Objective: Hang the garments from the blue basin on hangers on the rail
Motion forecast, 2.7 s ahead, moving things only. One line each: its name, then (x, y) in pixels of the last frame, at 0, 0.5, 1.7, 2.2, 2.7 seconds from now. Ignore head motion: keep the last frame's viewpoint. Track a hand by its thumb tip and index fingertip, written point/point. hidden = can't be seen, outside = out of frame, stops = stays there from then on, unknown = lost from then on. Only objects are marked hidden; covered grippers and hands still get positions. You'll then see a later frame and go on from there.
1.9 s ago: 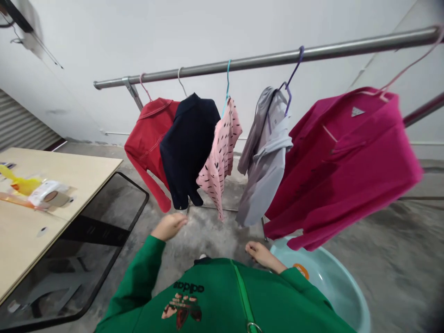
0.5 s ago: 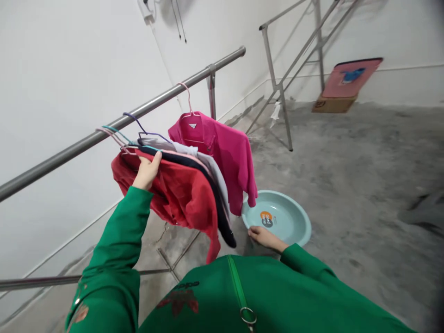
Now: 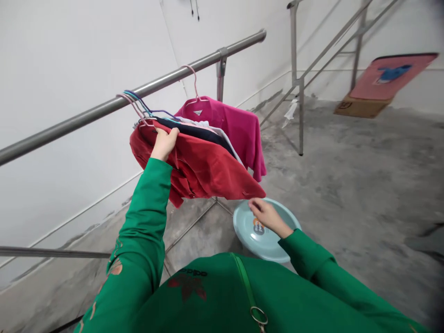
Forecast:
red jacket: (198, 169) (178, 193) (191, 174) (159, 174) (165, 184)
navy jacket: (201, 135) (172, 155) (195, 135) (196, 142) (196, 142)
pink top with black dashes: (198, 125) (167, 144) hidden hidden hidden
grey hoodie: (219, 135) (195, 164) (190, 125) stops
pink hanger: (142, 118) (128, 135) (161, 118) (153, 125) (151, 127)
white hanger: (149, 115) (132, 127) hidden hidden hidden
turquoise hanger: (144, 108) (131, 120) (157, 104) stops
purple hanger: (154, 111) (142, 126) (168, 113) stops
left hand: (175, 129)/(159, 122) (156, 147)/(154, 146) (164, 135)/(162, 129) (200, 172)/(202, 163) (198, 184)/(205, 165)
right hand: (249, 204)/(249, 206) (169, 165)/(176, 132) (208, 151)/(201, 130) (200, 166)/(206, 151) (221, 166)/(211, 153)

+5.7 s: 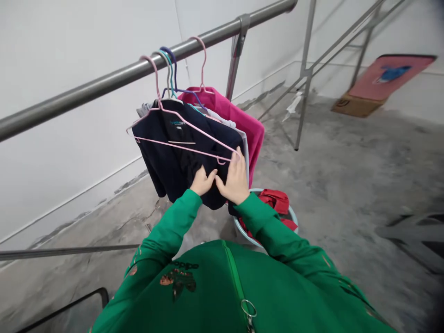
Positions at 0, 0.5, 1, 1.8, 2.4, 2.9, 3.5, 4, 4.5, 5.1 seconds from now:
navy jacket: (184, 153) (195, 159) (217, 170) (228, 218) (318, 195) (300, 199) (264, 217) (250, 228) stops
pink top with black dashes: hidden hidden hidden (196, 154) (196, 154) (196, 154) (196, 154) (182, 152) (180, 157) (177, 153)
pink hanger: (170, 120) (172, 124) (163, 127) stops
white hanger: (170, 94) (175, 99) (175, 104) (174, 110) (174, 110) (174, 110) (174, 110) (174, 110) (169, 117) (181, 117)
left hand: (216, 168)/(212, 161) (224, 168)/(225, 149) unknown
right hand: (221, 177)/(232, 152) (232, 152)/(245, 124) (248, 146)/(249, 137) unknown

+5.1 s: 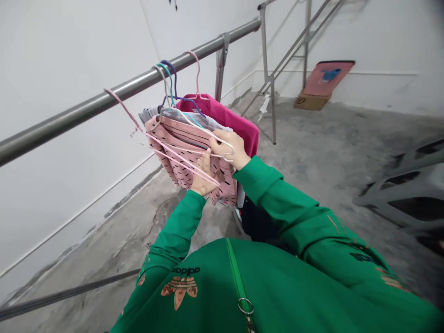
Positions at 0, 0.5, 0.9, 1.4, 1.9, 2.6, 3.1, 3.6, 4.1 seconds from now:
pink top with black dashes: (184, 155) (183, 154) (187, 159) (234, 211) (283, 182) (307, 176) (272, 208) (305, 184) (305, 184)
grey hoodie: (201, 122) (201, 122) (201, 122) (201, 122) (201, 122) (201, 122) (201, 122) (234, 160) (210, 155)
purple hanger: (182, 99) (182, 99) (182, 99) (182, 99) (182, 99) (182, 99) (182, 99) (174, 90) (164, 98)
left hand: (218, 172)/(207, 148) (222, 179)/(213, 161) (224, 167)/(221, 155) (225, 200)/(217, 179) (277, 188)/(271, 188) (245, 219)/(242, 221) (237, 234)/(235, 230) (220, 114)/(217, 122) (201, 116)/(202, 117)
right hand: (210, 137)/(212, 142) (218, 151)/(220, 143) (225, 163)/(217, 158) (221, 189)/(217, 186) (293, 192)/(282, 162) (311, 171)/(309, 161) (267, 188)/(263, 186) (221, 138)/(218, 121) (209, 131)/(207, 121)

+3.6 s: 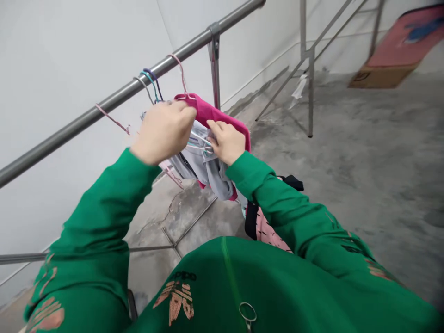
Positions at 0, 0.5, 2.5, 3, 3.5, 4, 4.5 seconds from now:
grey hoodie: (205, 165) (193, 156) (415, 164) (282, 207) (285, 215) (272, 233) (272, 233)
magenta cardigan: (219, 118) (219, 118) (219, 118) (219, 118) (219, 118) (205, 152) (210, 156)
purple hanger: (160, 94) (160, 99) (167, 141) stops
pink hanger: (187, 94) (187, 94) (187, 94) (187, 94) (187, 94) (183, 95) (188, 106)
left hand: (187, 122)/(192, 127) (190, 117)/(194, 117) (337, 220)/(328, 207) (267, 200)/(260, 197) (254, 206)/(251, 205) (200, 140)/(194, 137) (238, 154)/(241, 136)
right hand: (210, 138)/(209, 121) (200, 131)/(200, 120) unknown

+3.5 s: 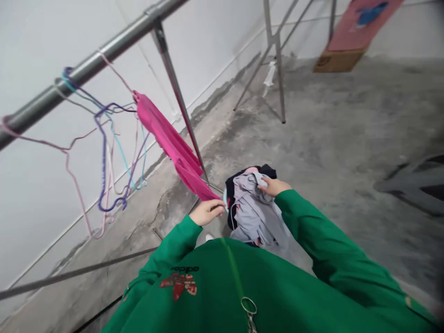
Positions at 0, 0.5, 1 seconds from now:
grey hoodie: (257, 211) (234, 245) (234, 245)
magenta cardigan: (173, 148) (160, 167) (148, 182)
pink hanger: (133, 93) (132, 101) (126, 120)
left hand: (225, 209)/(224, 208) (164, 147)/(159, 143) (194, 166)/(196, 145)
right hand: (252, 181)/(256, 180) (174, 159)/(166, 141) (199, 141)/(189, 133)

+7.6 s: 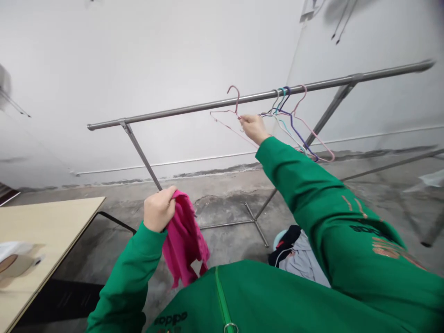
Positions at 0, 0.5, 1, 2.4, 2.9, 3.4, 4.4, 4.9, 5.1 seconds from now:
magenta cardigan: (184, 239) (195, 217) (195, 205) (211, 201) (204, 208) (197, 206) (223, 207) (221, 208) (219, 206)
pink hanger: (236, 123) (271, 174) (198, 194) (220, 187) (201, 182) (193, 176) (216, 170) (218, 176) (215, 172)
left hand: (171, 196)/(178, 190) (176, 175)/(178, 175) (194, 186)/(196, 179) (200, 188)/(203, 183) (172, 185)/(174, 178) (168, 181)/(170, 173) (160, 203)/(157, 203) (169, 200)/(170, 194) (173, 193)/(173, 193)
right hand: (242, 122)/(239, 124) (267, 174)/(270, 180) (201, 190)/(206, 191) (219, 184)/(225, 188) (241, 180)/(229, 164) (236, 186)/(234, 186) (249, 175)/(252, 178) (252, 178)/(250, 181) (252, 175)/(250, 178)

